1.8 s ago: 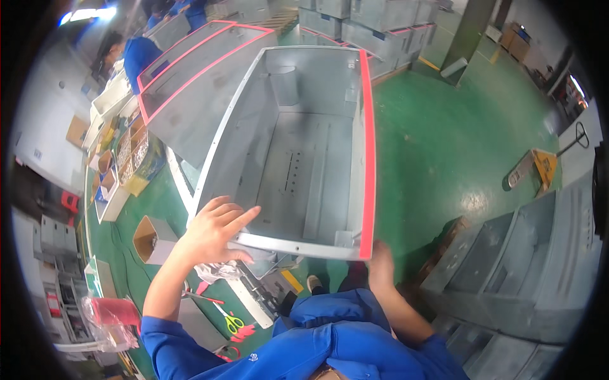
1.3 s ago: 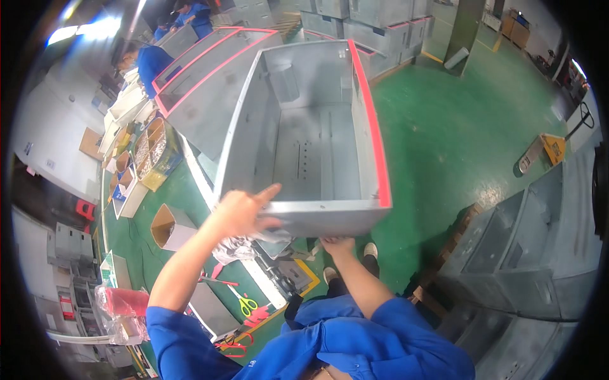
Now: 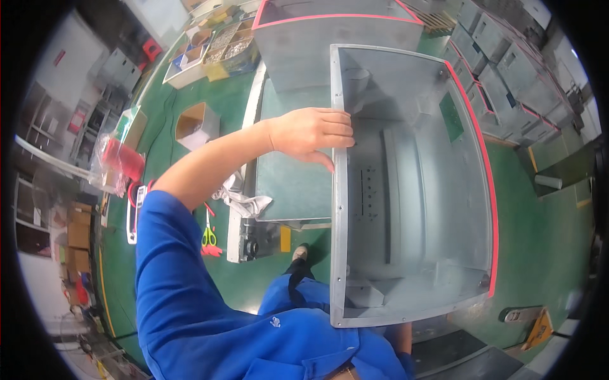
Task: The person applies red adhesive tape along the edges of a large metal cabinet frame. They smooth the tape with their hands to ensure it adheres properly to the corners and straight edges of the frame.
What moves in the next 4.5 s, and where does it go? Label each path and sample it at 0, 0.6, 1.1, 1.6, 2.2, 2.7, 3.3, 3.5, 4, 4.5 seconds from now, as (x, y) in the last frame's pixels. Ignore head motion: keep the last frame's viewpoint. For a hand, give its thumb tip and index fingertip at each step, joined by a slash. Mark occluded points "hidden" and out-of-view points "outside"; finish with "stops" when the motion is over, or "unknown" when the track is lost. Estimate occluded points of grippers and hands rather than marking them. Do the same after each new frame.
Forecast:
large gray metal cabinet: (411, 185) (359, 177) (345, 165) (365, 136) stops
long red tape strip: hidden hidden (139, 255) (139, 255) (157, 261) (166, 279) (178, 286) (187, 274) (307, 243) (432, 179)
left hand: (327, 167)/(354, 145) (331, 248)/(314, 232) (370, 240)/(369, 202) (310, 277)/(316, 258) (148, 254)/(153, 257) (202, 310)/(204, 316) (196, 291)/(198, 286) (194, 288)/(196, 283) (194, 240)/(195, 238) (203, 179)/(203, 179)

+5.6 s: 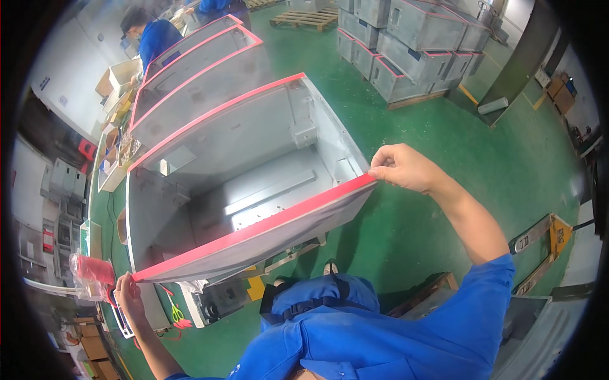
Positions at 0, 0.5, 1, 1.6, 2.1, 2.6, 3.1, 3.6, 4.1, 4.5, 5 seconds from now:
long red tape strip: (259, 228) (262, 226) (258, 228) (247, 231) (206, 240) (191, 247) (162, 256) (164, 258) (162, 258) (155, 261) (145, 268)
left hand: (126, 273)/(126, 277) (127, 274)/(128, 279) (126, 273)/(126, 280) (128, 274)/(128, 278) (132, 276)/(133, 281) (136, 277)/(136, 279) (137, 275)/(136, 279) stops
right hand: (372, 172)/(374, 173) (373, 175)/(374, 174) (373, 175)/(376, 175) (374, 173)/(378, 169) (378, 169)/(382, 168) (384, 169)/(388, 166) (318, 227)/(315, 198) (321, 229)/(312, 203) (324, 227)/(312, 203) (305, 233)/(295, 209) (253, 252)/(241, 232)

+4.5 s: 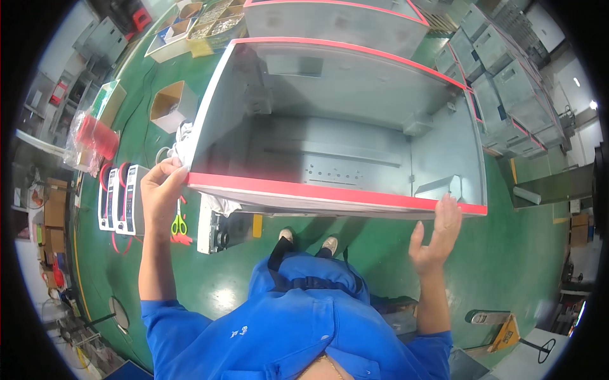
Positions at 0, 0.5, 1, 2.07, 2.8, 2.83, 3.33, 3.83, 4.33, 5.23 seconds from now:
large gray metal cabinet: (335, 133) (335, 133) (335, 133) (335, 133) (335, 133) (335, 133) (335, 133) (350, 144) (350, 158) (381, 171)
long red tape strip: (335, 194) (315, 192) (311, 193) (283, 195) (295, 195) (293, 194) (320, 194) (370, 196) (427, 211) (446, 235)
left hand: (183, 172)/(179, 178) (186, 171)/(183, 177) (188, 172)/(186, 178) (194, 174)/(190, 179) (201, 175)/(194, 171) (200, 174)/(193, 167) (170, 159)/(170, 149) (204, 147)/(208, 141) (317, 267)/(317, 243) (317, 245)/(314, 210)
right hand: (423, 223)/(439, 201) (373, 217)/(381, 193) (377, 217)/(383, 194) unknown

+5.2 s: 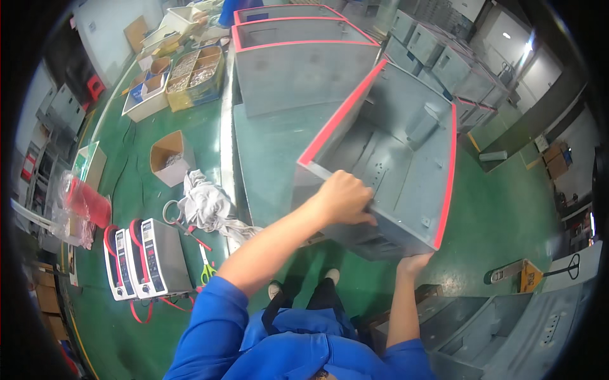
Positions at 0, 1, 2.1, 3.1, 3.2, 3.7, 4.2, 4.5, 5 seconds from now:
large gray metal cabinet: (381, 166) (366, 165) stops
long red tape strip: (450, 180) (441, 168) stops
short red tape strip: (177, 304) (177, 304) (188, 314) (296, 298) (314, 286) (354, 234) (354, 218) (356, 225) (356, 226)
left hand: (369, 225)/(356, 201) (311, 296)/(316, 268) (172, 304)/(173, 305) (252, 312)/(252, 304) (249, 297)/(250, 289) (267, 218)/(268, 217) (263, 190)/(260, 190) (271, 189)/(266, 190) (273, 185)/(268, 188)
right hand: (440, 246)/(437, 231) (334, 287)/(332, 281) (254, 328)/(249, 317) (343, 290)/(342, 281) (379, 278)/(381, 267) (437, 246)/(439, 245) (439, 231)/(439, 232) (435, 240)/(436, 242) (434, 244)/(434, 246)

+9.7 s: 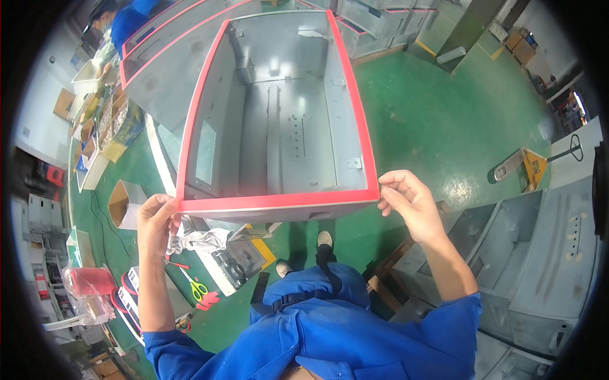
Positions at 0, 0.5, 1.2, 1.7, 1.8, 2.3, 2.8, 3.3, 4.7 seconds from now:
short red tape strip: (280, 200) (278, 199) (267, 193) (269, 193) (269, 194) (269, 194) (270, 194) (269, 194) (271, 204)
left hand: (174, 199)/(174, 204) (173, 199)/(174, 204) (185, 196)/(185, 199) (186, 197)/(188, 198) (186, 197)/(188, 198) (187, 199)/(187, 201) (189, 198)/(187, 199) (186, 197)/(186, 199) (157, 218)/(174, 208)
right hand: (385, 191)/(381, 181) (383, 184)/(379, 180) (387, 178)/(387, 171) (389, 177)/(390, 170) (389, 176)/(390, 170) (389, 177)/(390, 171) (389, 176)/(389, 170) (387, 177)/(389, 172) (376, 200)/(368, 195)

